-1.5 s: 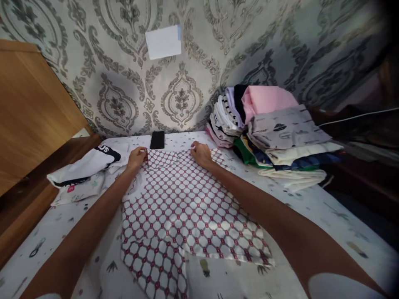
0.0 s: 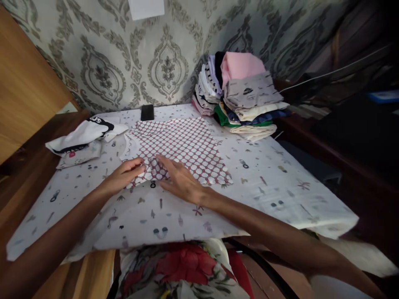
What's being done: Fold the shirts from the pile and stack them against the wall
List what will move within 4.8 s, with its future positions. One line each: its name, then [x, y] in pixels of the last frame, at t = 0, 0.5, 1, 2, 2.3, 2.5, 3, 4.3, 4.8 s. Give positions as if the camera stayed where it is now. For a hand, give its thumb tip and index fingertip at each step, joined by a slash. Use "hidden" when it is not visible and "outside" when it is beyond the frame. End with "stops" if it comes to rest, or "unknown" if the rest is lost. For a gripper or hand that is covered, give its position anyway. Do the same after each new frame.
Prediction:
white shirt with red lattice pattern: [173, 149] [172, 152] [171, 157] [172, 152] [172, 154] [172, 155] [172, 151] [176, 160] [174, 163]
left hand: [147, 164]/[147, 170] [130, 189]/[140, 178] [149, 207]/[149, 203] [136, 176]/[142, 170] [137, 194]/[139, 201] [158, 158]/[162, 156] [202, 184]/[215, 171] [142, 120]/[138, 125] [143, 144]/[145, 148]
right hand: [161, 181]/[155, 158] [157, 181]/[151, 161] [177, 213]/[165, 203] [228, 175]/[216, 174] [230, 178]/[222, 182] [228, 168]/[229, 168] [227, 166]/[225, 162] [204, 123]/[201, 121] [208, 133]/[205, 134]

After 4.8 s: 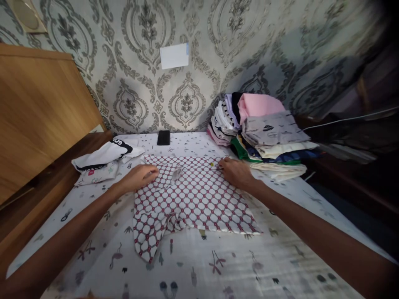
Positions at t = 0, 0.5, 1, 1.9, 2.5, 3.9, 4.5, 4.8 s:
white shirt with red lattice pattern: [187, 195] [185, 194] [188, 196] [186, 197] [192, 198] [185, 190] [188, 181] [190, 179]
left hand: [158, 172]/[159, 175] [161, 163]/[158, 156] [190, 169]/[191, 167] [208, 163]/[209, 163] [205, 170]/[208, 164] unknown
right hand: [225, 167]/[221, 166] [210, 163]/[207, 157] [219, 166]/[216, 166] [216, 164]/[215, 164] [217, 162]/[213, 158] [242, 241]/[234, 224] [235, 182]/[235, 182] [231, 183]/[231, 177]

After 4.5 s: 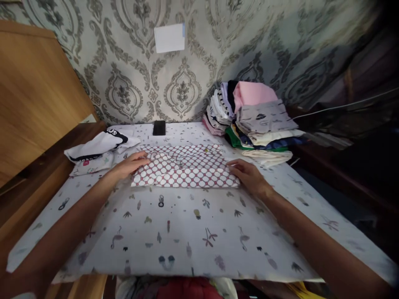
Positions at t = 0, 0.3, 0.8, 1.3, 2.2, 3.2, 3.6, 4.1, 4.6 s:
left hand: [151, 161]/[147, 161] [156, 159]/[149, 161] [170, 165]/[171, 161] [171, 160]/[172, 158] [152, 153]/[149, 150] [136, 176]/[136, 177] [136, 177]/[134, 177] [136, 177]/[141, 170] [155, 180]/[158, 169]
right hand: [228, 167]/[228, 169] [224, 169]/[225, 164] [225, 171]/[223, 166] [227, 169]/[224, 163] [224, 170]/[225, 164] [170, 159]/[172, 159] [171, 158]/[172, 157] [172, 158]/[171, 152] [177, 155]/[174, 150]

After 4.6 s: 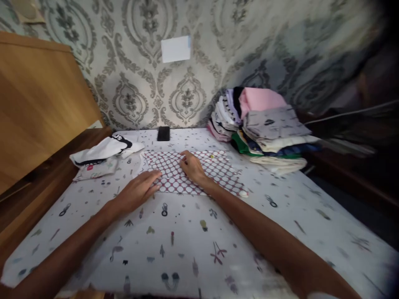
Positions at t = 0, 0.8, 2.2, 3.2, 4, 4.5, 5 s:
white shirt with red lattice pattern: [186, 176] [191, 171] [185, 170] [183, 170] [192, 170] [171, 172] [172, 172]
left hand: [159, 185]/[163, 174] [189, 173]/[188, 164] [222, 159]/[222, 159] [231, 162]/[228, 155] [215, 145]/[219, 143] [182, 153]/[185, 152] [183, 148]/[188, 147]
right hand: [182, 160]/[178, 154] [242, 181]/[241, 181] [247, 181]/[241, 171] [238, 181]/[231, 177] [238, 176]/[241, 177] [191, 184]/[187, 186] [186, 181]/[184, 180]

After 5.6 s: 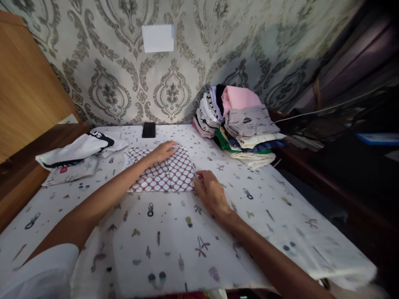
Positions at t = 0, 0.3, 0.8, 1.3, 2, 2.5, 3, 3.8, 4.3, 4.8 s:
white shirt with red lattice pattern: [162, 172] [162, 173] [164, 173] [163, 171] [175, 168] [154, 169] [154, 171] [156, 173] [153, 173] [166, 173]
left hand: [176, 150]/[179, 146] [180, 151]/[184, 148] [185, 148]/[184, 150] [175, 153]/[177, 152] [183, 143]/[185, 138] [152, 137]/[152, 147] [146, 151]/[148, 148] [169, 150]/[171, 147] [153, 154]/[150, 153] [152, 164]/[151, 161]
right hand: [195, 180]/[194, 175] [190, 184]/[192, 177] [190, 181]/[198, 185] [181, 179]/[183, 179] [196, 171]/[204, 171] [156, 189]/[153, 191] [149, 196]/[147, 199] [146, 211]/[140, 195] [165, 186]/[173, 186] [183, 171]/[183, 172]

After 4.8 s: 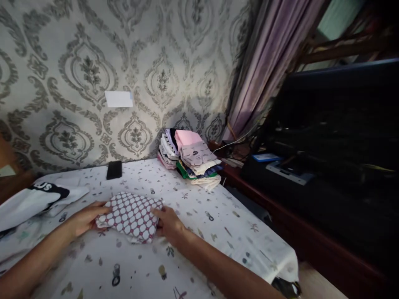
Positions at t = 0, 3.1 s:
white shirt with red lattice pattern: [131, 215] [197, 153]
right hand: [149, 209]/[150, 209] [161, 213]/[158, 213]

